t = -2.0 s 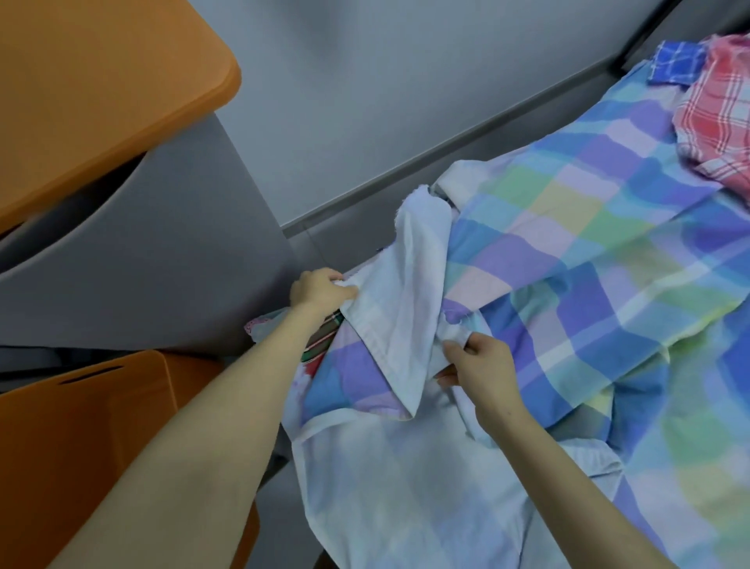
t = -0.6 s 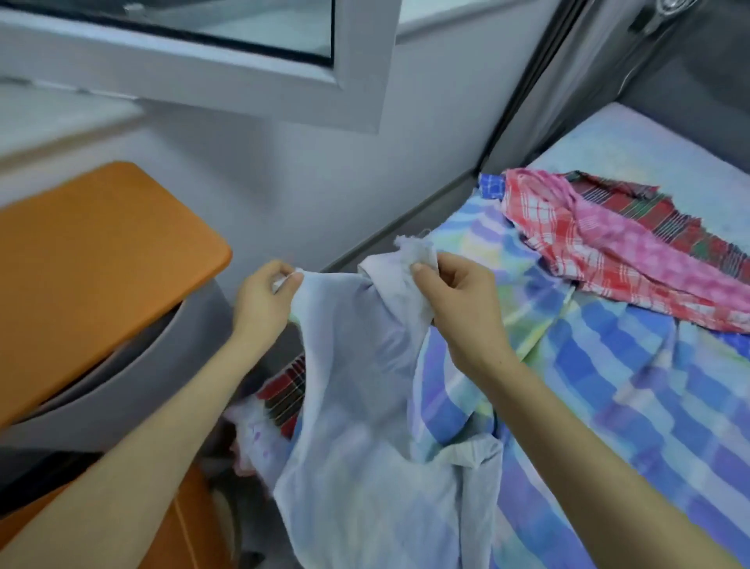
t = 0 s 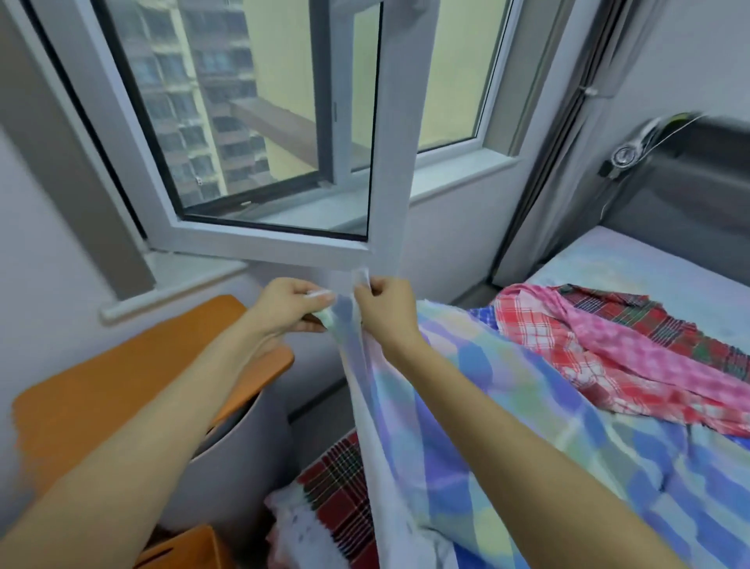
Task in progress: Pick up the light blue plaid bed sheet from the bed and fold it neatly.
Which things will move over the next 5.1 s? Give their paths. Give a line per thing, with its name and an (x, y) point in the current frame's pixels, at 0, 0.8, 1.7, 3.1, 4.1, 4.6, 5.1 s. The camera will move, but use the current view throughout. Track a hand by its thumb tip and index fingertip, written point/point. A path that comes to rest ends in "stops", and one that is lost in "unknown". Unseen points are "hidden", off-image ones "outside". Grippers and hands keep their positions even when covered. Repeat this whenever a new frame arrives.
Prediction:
light blue plaid bed sheet: (574, 452) (586, 483) outside outside outside outside outside
left hand: (334, 296)/(332, 301) (369, 289)/(359, 312) (478, 284)/(500, 274) (389, 221)/(397, 215) (351, 538)/(369, 495) (349, 470)/(365, 476) (313, 420)/(335, 437)
right hand: (359, 271)/(372, 303) (361, 311)/(356, 314) (480, 448)/(498, 454) outside (373, 532)/(373, 519) outside outside

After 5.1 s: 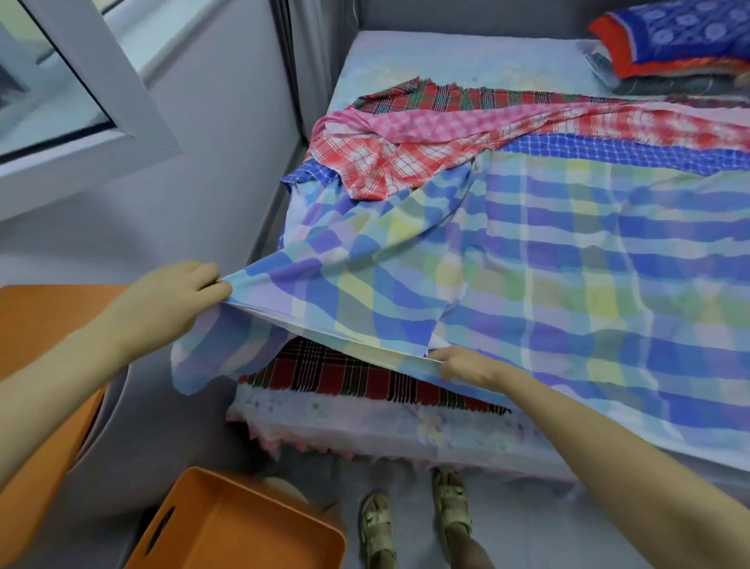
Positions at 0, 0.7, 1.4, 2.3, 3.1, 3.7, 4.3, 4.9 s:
light blue plaid bed sheet: (527, 276) (495, 248) (533, 284) (510, 308) (538, 321) (535, 351) (601, 349) (681, 341)
left hand: (182, 295)/(211, 291) (169, 331)/(207, 323) (157, 325)/(203, 310) (300, 439)/(323, 404) (442, 439)/(427, 440) (436, 475)/(423, 426) (521, 447)/(518, 443) (640, 429)/(635, 406)
right hand: (440, 380)/(430, 379) (462, 314)/(470, 323) (456, 417)/(472, 414) (469, 458)/(463, 446) (593, 442)/(588, 444) (717, 532)/(699, 524) outside/(741, 509) outside

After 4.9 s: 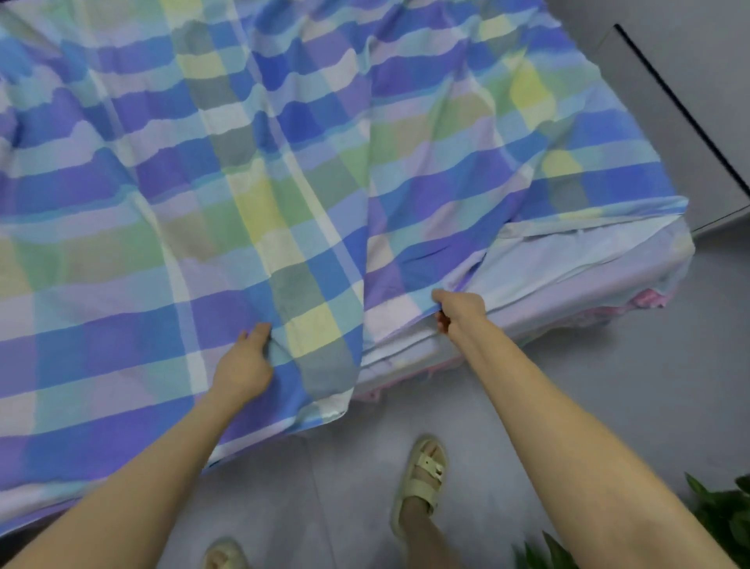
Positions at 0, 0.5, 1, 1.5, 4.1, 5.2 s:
light blue plaid bed sheet: (281, 211) (340, 195) (353, 198) (345, 192) (575, 107) (657, 113)
left hand: (263, 357)/(268, 324) (253, 373)/(259, 328) (247, 367)/(263, 325) (254, 366)/(260, 337) (684, 192)/(690, 190) (730, 196)/(718, 189)
right hand: (435, 293)/(442, 300) (496, 282)/(493, 284) (562, 310)/(563, 315) (543, 315)/(556, 314) (670, 246)/(683, 242) (706, 222)/(701, 219)

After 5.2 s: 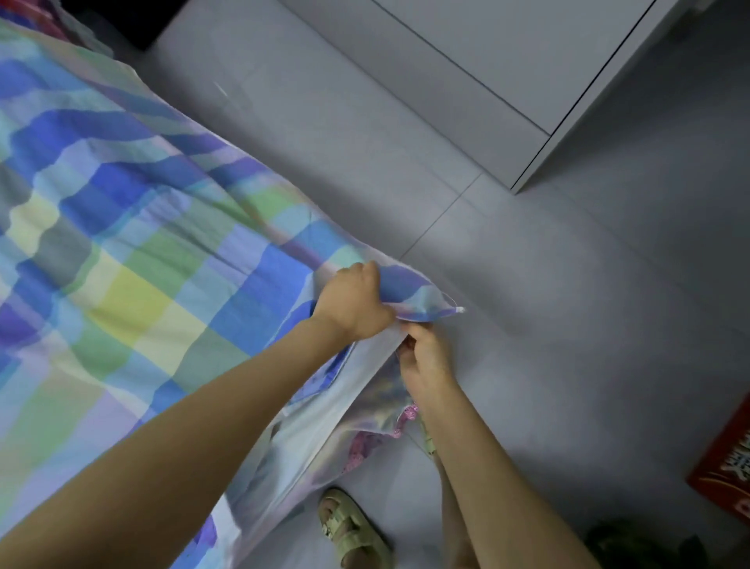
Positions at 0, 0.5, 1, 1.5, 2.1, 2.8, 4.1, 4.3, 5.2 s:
light blue plaid bed sheet: (152, 299) (183, 213) (189, 274) (134, 307) outside outside outside outside outside
left hand: (383, 298)/(372, 281) (457, 135)/(453, 161) (384, 259)/(383, 275) (294, 248)/(300, 251) outside outside outside outside outside
right hand: (393, 323)/(395, 309) (419, 299)/(420, 296) (420, 297)/(414, 314) (372, 313)/(396, 329) outside outside outside outside outside

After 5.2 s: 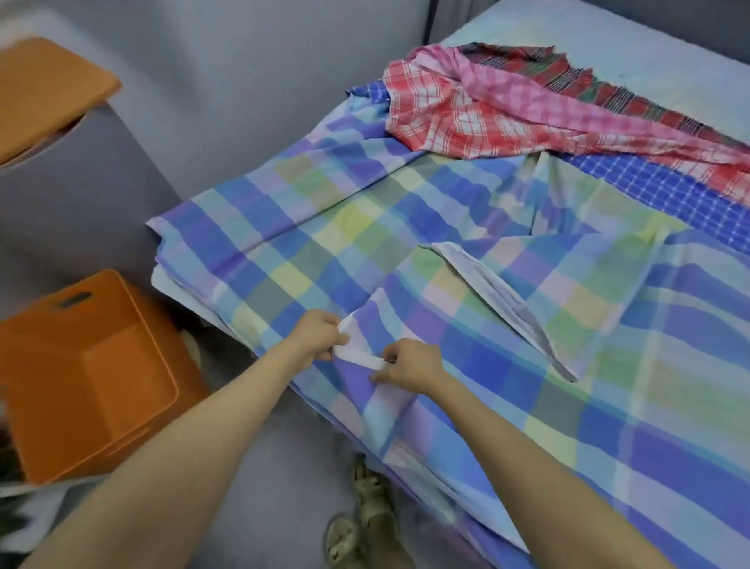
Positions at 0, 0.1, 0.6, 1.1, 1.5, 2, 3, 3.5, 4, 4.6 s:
light blue plaid bed sheet: (492, 299) (472, 293) (393, 245) (303, 219) (270, 212) (312, 223) (270, 211) (214, 141) (303, 173) (359, 219)
left hand: (343, 341)/(341, 338) (328, 325)/(326, 320) (199, 267)/(199, 262) (159, 269)/(165, 270) (176, 257)/(180, 252) (177, 261)/(176, 273) (124, 227)/(114, 237) (72, 42)/(62, 44) (172, 34)/(157, 51) (231, 89)/(215, 95)
right hand: (370, 374)/(387, 373) (367, 354)/(385, 352) (290, 292)/(295, 287) (172, 246)/(188, 238) (204, 237)/(202, 240) (243, 273)/(243, 246) (194, 220)/(194, 222) (101, 56)/(113, 86) (166, 35)/(165, 67) (215, 102)/(216, 114)

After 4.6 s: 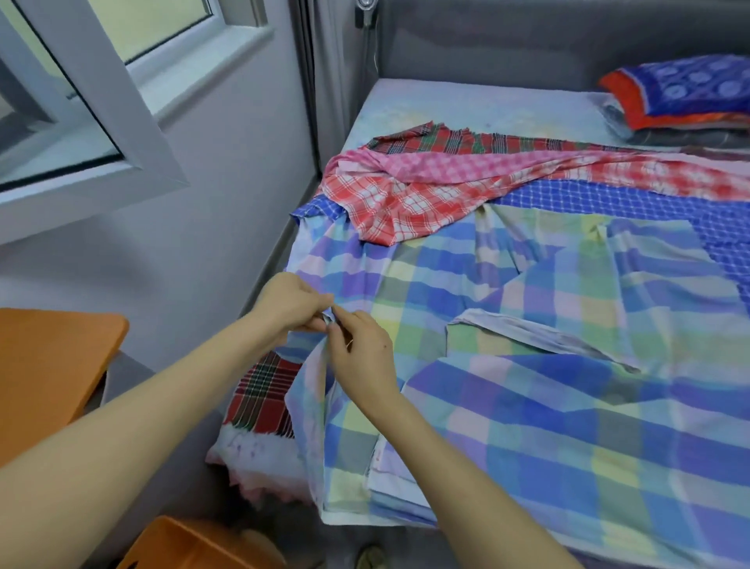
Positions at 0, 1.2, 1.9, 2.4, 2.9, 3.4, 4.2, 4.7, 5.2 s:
light blue plaid bed sheet: (539, 370) (461, 377) (464, 370) (524, 365) (582, 366) (633, 354) (719, 186) (650, 234) (708, 195)
left hand: (331, 297)/(323, 310) (336, 363)/(339, 370) (357, 363)/(355, 371) (409, 319)/(406, 335) (464, 276)/(452, 288) (590, 106)/(589, 97) outside unknown
right hand: (337, 320)/(329, 326) (397, 524)/(390, 503) (403, 442)/(408, 455) (418, 323)/(419, 331) (455, 294)/(446, 298) (623, 275)/(631, 280) outside/(745, 150) (712, 203)/outside outside

